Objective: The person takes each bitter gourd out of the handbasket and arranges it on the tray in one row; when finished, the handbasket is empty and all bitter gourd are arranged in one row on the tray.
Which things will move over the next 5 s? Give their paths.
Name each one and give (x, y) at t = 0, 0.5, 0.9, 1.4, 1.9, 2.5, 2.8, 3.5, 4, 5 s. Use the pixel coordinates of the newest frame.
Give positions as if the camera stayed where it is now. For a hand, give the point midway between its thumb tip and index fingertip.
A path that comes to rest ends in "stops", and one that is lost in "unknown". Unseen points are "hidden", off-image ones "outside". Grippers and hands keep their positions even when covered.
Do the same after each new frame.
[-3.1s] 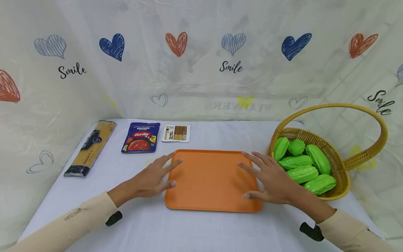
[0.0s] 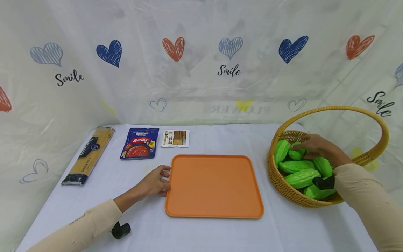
green bitter gourd: (296, 152) (299, 149) (300, 148) (302, 147) (296, 150) (286, 159) (278, 169) (251, 180) (237, 181) (214, 176)
right hand: (304, 143) (306, 142) (306, 141) (306, 138) (301, 138) (292, 148) (283, 156) (254, 168) (239, 168) (216, 164)

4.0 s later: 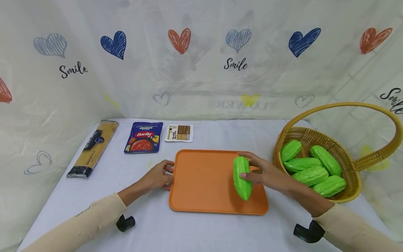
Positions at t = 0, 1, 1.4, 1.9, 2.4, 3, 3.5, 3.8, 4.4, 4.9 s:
green bitter gourd: (242, 178) (219, 172) (210, 170) (201, 168) (193, 165) (185, 164) stops
right hand: (244, 164) (221, 160) (212, 160) (204, 158) (196, 154) (190, 153) (189, 153) (193, 151) (207, 146) (232, 149)

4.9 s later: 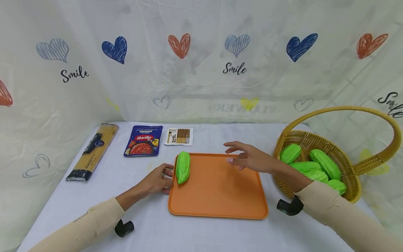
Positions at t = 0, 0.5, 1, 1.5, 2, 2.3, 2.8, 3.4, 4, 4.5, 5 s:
green bitter gourd: (290, 154) (290, 154) (290, 154) (290, 154) (290, 154) (290, 154) (290, 154) (290, 152) (294, 146) (298, 147) (300, 155)
right hand: (231, 152) (264, 158) (299, 152) (306, 139) (302, 136) (302, 138) (295, 145) (295, 144) (302, 135) (302, 134) (301, 140)

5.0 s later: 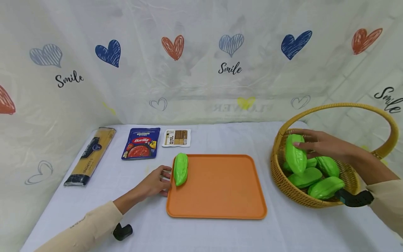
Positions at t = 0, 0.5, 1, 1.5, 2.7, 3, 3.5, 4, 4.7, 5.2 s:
green bitter gourd: (295, 154) (296, 169) (286, 179) (267, 179) (233, 175) (225, 176) (214, 174) (207, 173) (199, 171) (195, 170)
right hand: (298, 138) (296, 150) (283, 161) (266, 163) (236, 160) (228, 161) (217, 160) (210, 160) (203, 158) (198, 157)

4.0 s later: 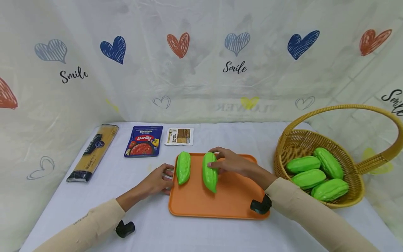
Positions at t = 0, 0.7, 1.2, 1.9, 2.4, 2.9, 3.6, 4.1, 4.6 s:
green bitter gourd: (210, 172) (202, 170) stops
right hand: (213, 159) (206, 157) (201, 156) (205, 156) (217, 160) (241, 165) (297, 154) (314, 146) (310, 148)

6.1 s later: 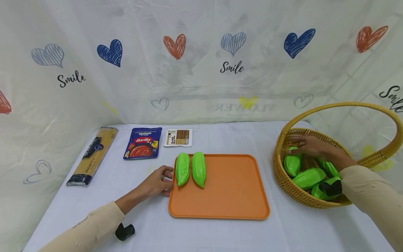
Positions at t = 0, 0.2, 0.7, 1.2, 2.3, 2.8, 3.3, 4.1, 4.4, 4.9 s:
green bitter gourd: (293, 162) (293, 162) (293, 162) (293, 157) (297, 166) (292, 179) (270, 183) (242, 179) (238, 176) (230, 174)
right hand: (296, 148) (296, 149) (299, 150) (298, 145) (299, 147) (288, 158) (266, 163) (241, 162) (237, 161) (230, 159)

